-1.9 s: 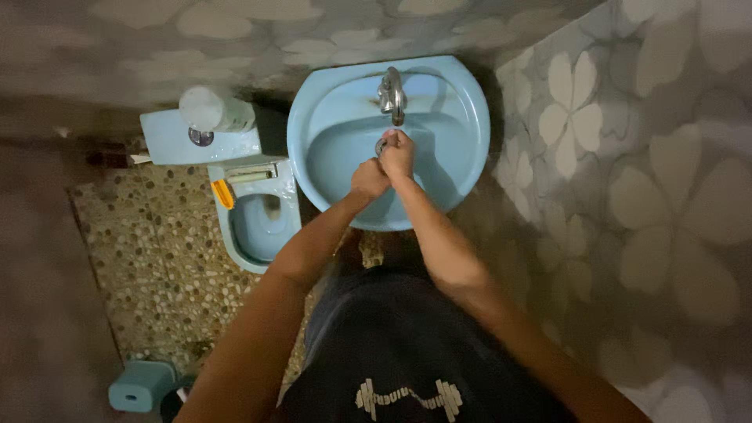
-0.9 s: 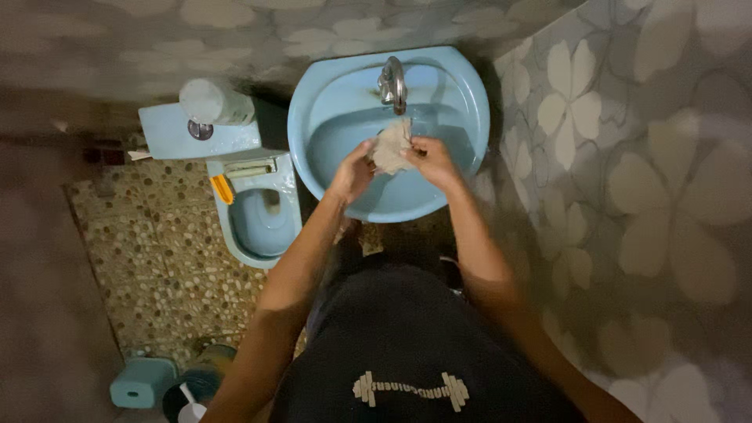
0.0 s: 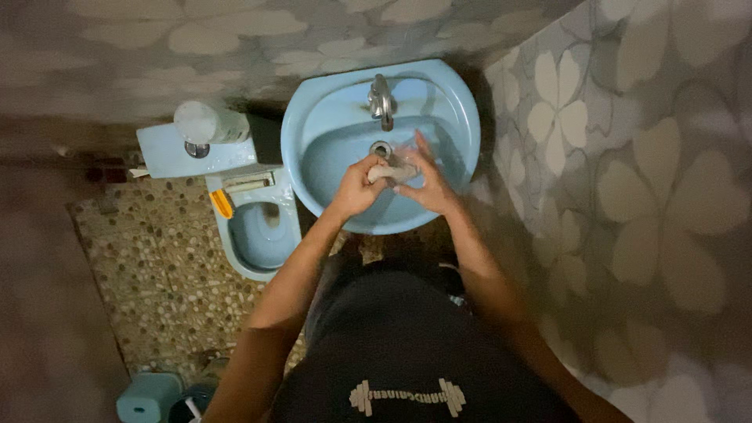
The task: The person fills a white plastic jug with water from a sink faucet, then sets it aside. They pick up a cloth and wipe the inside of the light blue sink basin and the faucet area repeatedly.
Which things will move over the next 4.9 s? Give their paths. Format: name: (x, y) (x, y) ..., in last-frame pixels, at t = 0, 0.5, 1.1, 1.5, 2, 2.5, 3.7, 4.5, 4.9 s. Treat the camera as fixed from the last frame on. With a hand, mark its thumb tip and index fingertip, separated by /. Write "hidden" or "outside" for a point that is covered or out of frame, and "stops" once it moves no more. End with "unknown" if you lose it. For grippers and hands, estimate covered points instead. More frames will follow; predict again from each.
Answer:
small off-white cloth: (391, 173) (420, 153) (416, 98) (445, 67) (477, 101) hidden (352, 223) (314, 222) (305, 190)
left hand: (384, 178)/(386, 167) (382, 148)/(376, 137) (372, 153)/(363, 160) (395, 153)/(385, 134) (378, 180)/(375, 168) (390, 182)/(391, 174) (348, 177)/(348, 170) (286, 195)/(259, 174) (256, 189)/(237, 172)
right hand: (400, 186)/(406, 151) (429, 153)/(441, 141) (404, 119)/(394, 116) (435, 100)/(419, 79) (469, 101)/(474, 92) (450, 123)/(468, 102) (308, 236)/(305, 224) (314, 228)/(318, 201) (281, 194)/(280, 168)

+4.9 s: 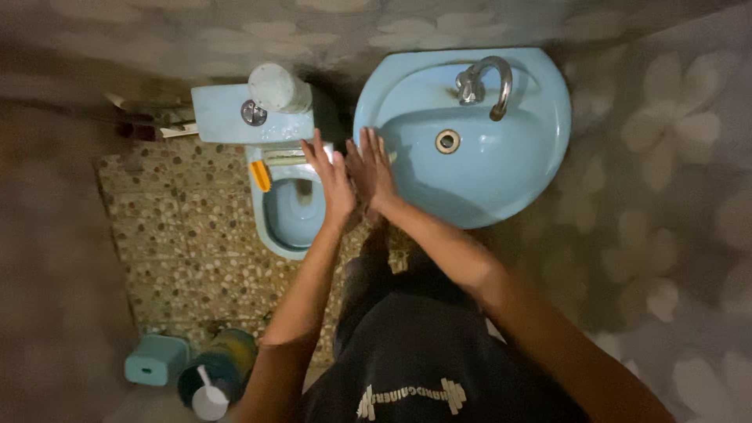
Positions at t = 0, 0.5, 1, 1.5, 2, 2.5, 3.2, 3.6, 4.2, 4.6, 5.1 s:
small off-white cloth: (374, 162) (381, 76) (367, 149) (408, 64) (405, 93) (425, 53) (364, 68) (357, 116) (459, 206) (411, 171) (487, 146)
left hand: (336, 154)/(315, 133) (333, 157)/(330, 135) (335, 157)/(335, 137) (337, 152)/(341, 131) (342, 148)/(346, 128) (333, 146)/(343, 123) (306, 151)/(323, 132) (296, 155)/(319, 136) (307, 167)/(330, 153) (321, 157)/(347, 144) (354, 156)/(354, 160)
right hand: (348, 163)/(352, 136) (367, 81)/(376, 48) (353, 190)/(337, 161) (410, 87)/(405, 61) (382, 109)/(382, 90) (409, 81)/(414, 58) (368, 92)/(366, 79) (333, 160)/(338, 149) (457, 208)/(452, 209) (406, 187)/(404, 183) (484, 147)/(483, 139)

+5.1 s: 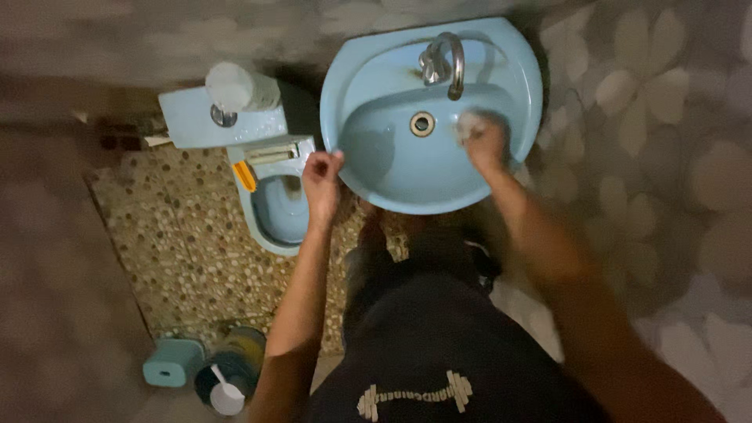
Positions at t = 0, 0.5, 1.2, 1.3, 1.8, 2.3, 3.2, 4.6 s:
small off-white cloth: (471, 126) (365, 122) (431, 110) (435, 101) (410, 47) (508, 79) (529, 59) (416, 151)
left hand: (334, 154)/(335, 158) (354, 143)/(343, 157) (360, 150)/(348, 162) (358, 150)/(346, 163) (349, 142)/(338, 157) (359, 137)/(349, 152) (344, 162)/(334, 177) (371, 167)/(361, 174)
right hand: (468, 127)/(466, 119) (370, 129)/(371, 124) (437, 114)/(452, 97) (425, 106)/(443, 91) (387, 75)/(389, 35) (490, 96)/(508, 75) (507, 82)/(513, 55) (418, 162)/(412, 147)

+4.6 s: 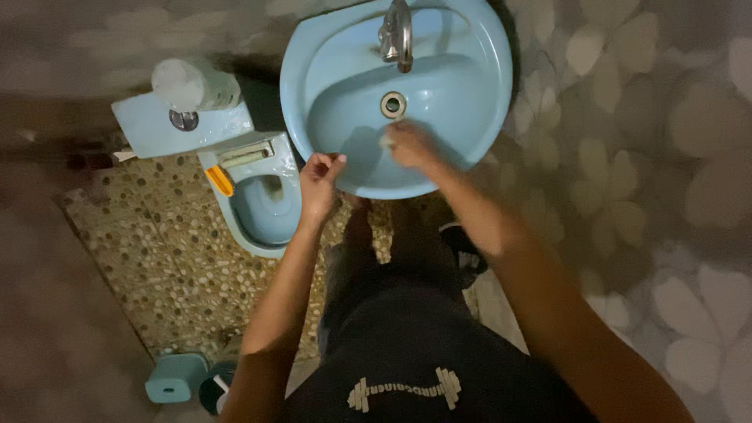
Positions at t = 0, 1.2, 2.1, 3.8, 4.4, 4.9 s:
small off-white cloth: (391, 136) (333, 139) (441, 103) (361, 154) (417, 108) (390, 98)
left hand: (342, 157)/(333, 166) (315, 151)/(322, 140) (304, 152)/(321, 142) (292, 150)/(311, 139) (310, 152)/(328, 144) (312, 149)/(332, 144)
right hand: (394, 148)/(388, 133) (340, 141)/(333, 130) (427, 124)/(426, 116) (359, 156)/(352, 144) (416, 127)/(408, 112) (386, 111)/(381, 103)

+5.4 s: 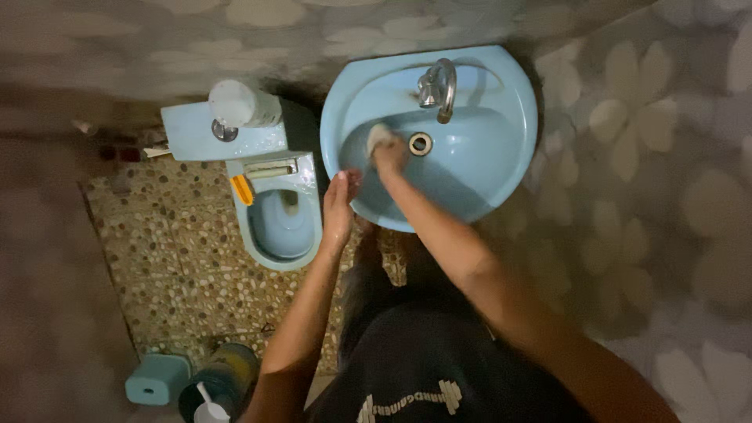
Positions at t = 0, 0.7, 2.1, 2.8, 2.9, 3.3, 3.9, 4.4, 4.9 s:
small off-white cloth: (380, 139) (374, 81) (470, 58) (490, 172) (449, 192) (407, 205) (470, 169) (526, 138) (418, 164)
left hand: (339, 175)/(358, 173) (323, 163)/(335, 157) (370, 156)/(378, 152) (357, 176)/(365, 173) (358, 179)/(365, 176) (367, 176)/(374, 173) (365, 184)/(358, 189) (366, 182)/(358, 190) (325, 189)/(320, 202)
right hand: (377, 145)/(379, 136) (349, 108)/(347, 73) (456, 92)/(451, 70) (472, 203)/(470, 192) (432, 215)/(428, 208) (413, 222)/(392, 214) (368, 231)/(354, 215) (515, 170)/(505, 153) (426, 165)/(417, 141)

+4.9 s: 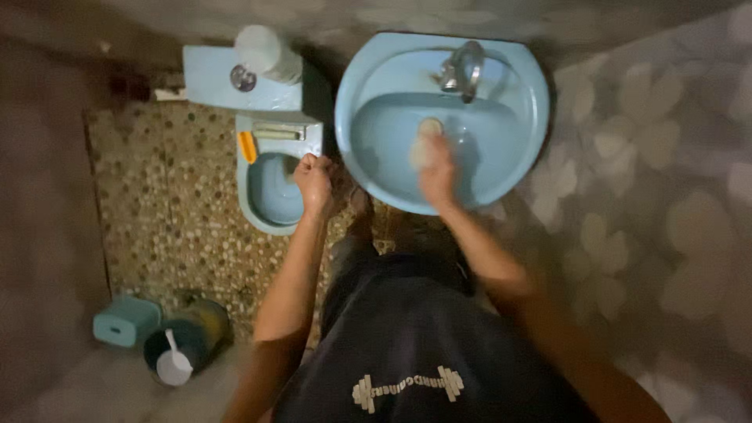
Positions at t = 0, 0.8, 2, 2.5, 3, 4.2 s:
small off-white cloth: (425, 146) (397, 157) (338, 99) (439, 193) (406, 171) (533, 183)
left hand: (326, 156)/(319, 169) (273, 178)/(291, 164) (286, 193)/(304, 174) (300, 191)/(316, 177) (325, 174)/(336, 162) (355, 172)/(345, 157)
right hand: (432, 149)/(429, 122) (393, 155)/(389, 144) (324, 122)/(316, 108) (443, 217)/(424, 206) (401, 187)/(391, 181) (538, 188)/(538, 168)

